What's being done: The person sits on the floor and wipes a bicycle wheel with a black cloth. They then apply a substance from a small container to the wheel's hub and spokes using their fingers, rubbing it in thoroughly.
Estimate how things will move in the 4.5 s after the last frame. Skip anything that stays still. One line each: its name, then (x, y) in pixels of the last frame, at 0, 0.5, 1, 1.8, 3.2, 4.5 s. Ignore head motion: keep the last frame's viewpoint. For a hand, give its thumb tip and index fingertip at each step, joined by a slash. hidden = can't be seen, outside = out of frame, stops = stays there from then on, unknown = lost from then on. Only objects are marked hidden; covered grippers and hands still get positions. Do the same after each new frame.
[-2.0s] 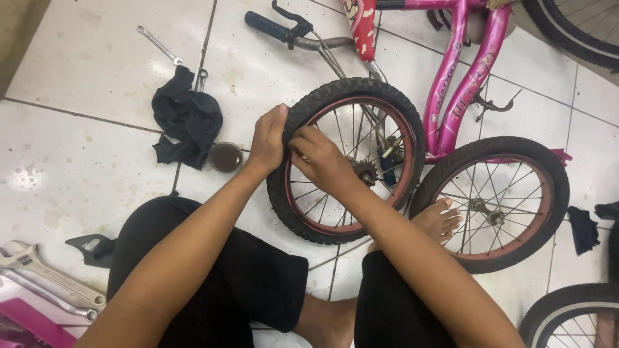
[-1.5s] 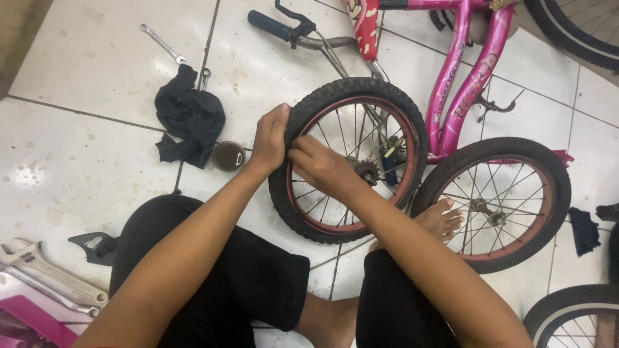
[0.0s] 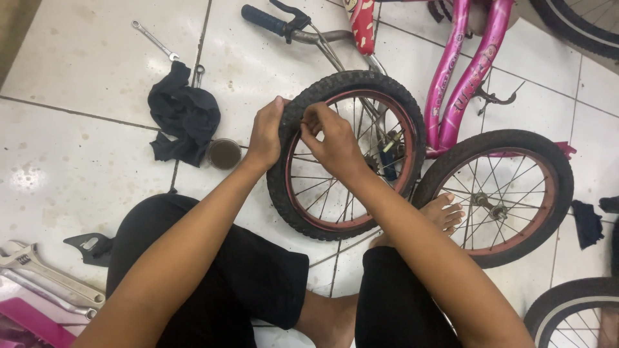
small dark scrubbing scrap: (303, 122) (301, 131) (326, 111) (352, 142) (393, 123) (306, 115)
left hand: (272, 95)/(298, 120) (275, 97)/(300, 120) (273, 94)/(302, 119) (291, 177)/(283, 119) (294, 101)/(293, 112) (289, 94)/(297, 113)
right hand: (303, 128)/(303, 119) (299, 135)/(297, 130) (330, 116)/(330, 109) (358, 145)/(356, 139) (400, 129)/(395, 118) (305, 113)/(302, 110)

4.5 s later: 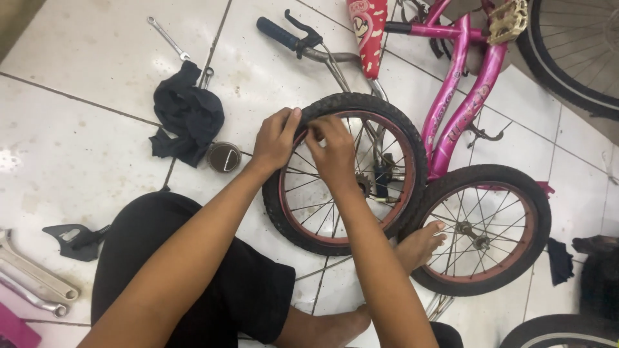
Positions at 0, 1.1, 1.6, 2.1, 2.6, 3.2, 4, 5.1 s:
small dark scrubbing scrap: (310, 130) (322, 122) (334, 113) (335, 114) (317, 130) (312, 129) (298, 142) (305, 132)
left hand: (296, 107)/(301, 127) (290, 104)/(298, 131) (289, 105)/(296, 132) (291, 103)/(297, 132) (293, 104)/(298, 131) (293, 103)/(299, 129) (287, 98)/(303, 131) (278, 87)/(310, 110)
right hand: (310, 128)/(308, 124) (324, 124)/(320, 119) (336, 116)/(334, 112) (335, 120)/(332, 114) (322, 136)/(320, 133) (314, 131)/(311, 127) (298, 142)/(293, 139) (311, 132)/(305, 127)

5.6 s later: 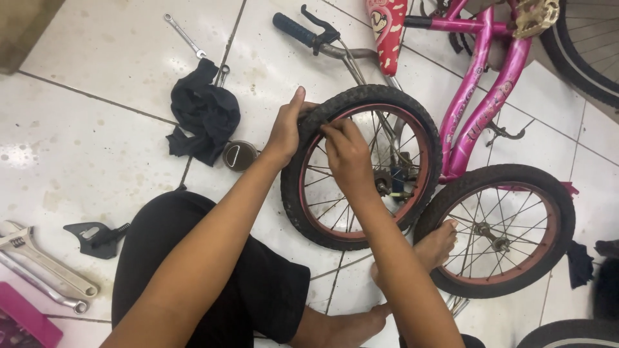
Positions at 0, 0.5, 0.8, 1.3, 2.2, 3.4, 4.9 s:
small dark scrubbing scrap: (324, 131) (319, 138) (315, 142) (316, 146) (307, 162) (306, 152) (304, 165)
left hand: (300, 84)/(331, 106) (300, 84)/(330, 109) (302, 85)/(331, 108) (297, 84)/(327, 107) (294, 83)/(322, 97) (303, 87)/(326, 94) (302, 87)/(327, 93)
right hand: (329, 134)/(320, 130) (304, 159)/(301, 156) (318, 142)/(313, 140) (319, 147)/(316, 143) (309, 161)/(304, 159) (306, 151)/(304, 150) (301, 166)/(303, 165)

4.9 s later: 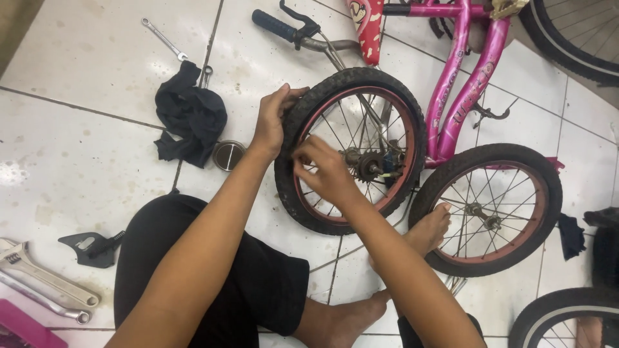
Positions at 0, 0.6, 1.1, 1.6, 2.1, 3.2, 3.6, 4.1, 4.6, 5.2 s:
small bicycle wheel with knobby tire and sprocket: (350, 151) (348, 151) (349, 151) (351, 153) (360, 160) (353, 157) (349, 155) stops
small dark scrubbing scrap: (294, 159) (287, 173) (287, 162) (336, 127) (372, 143) (356, 143) (337, 100) (326, 100) (333, 98) (321, 108)
left hand: (285, 82)/(311, 87) (284, 84)/(308, 88) (283, 82)/(305, 88) (314, 112)/(307, 90) (303, 185)/(282, 128) (306, 149)/(296, 107) (295, 107)/(299, 114) (295, 102)/(305, 114) (294, 99)/(306, 107) (288, 99)/(297, 106)
right hand: (291, 161)/(292, 160) (285, 176)/(285, 172) (287, 164)/(285, 161) (342, 131)/(340, 128) (379, 147)/(375, 137) (364, 146)/(362, 138) (346, 103)/(344, 93) (330, 104)/(326, 97) (338, 102)/(336, 97) (326, 113)/(321, 110)

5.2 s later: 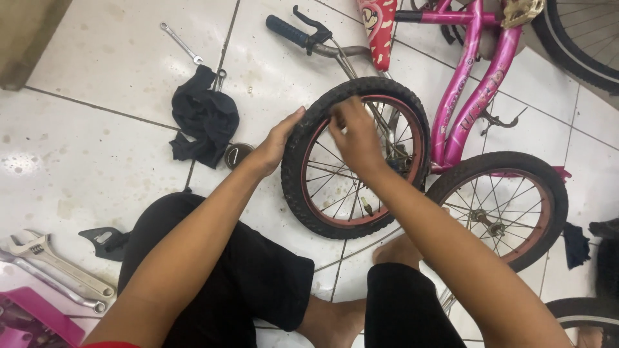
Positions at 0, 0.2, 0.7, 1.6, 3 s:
small dark scrubbing scrap: (331, 114) (313, 135) (322, 128) (314, 132) (324, 131)
left hand: (299, 106)/(308, 111) (310, 102)/(321, 108) (312, 104)/(323, 108) (309, 104)/(323, 108) (315, 99)/(329, 105)
right hand: (335, 119)/(330, 116) (313, 141)/(307, 135) (321, 132)/(318, 127) (314, 136)/(310, 133) (327, 130)/(323, 127)

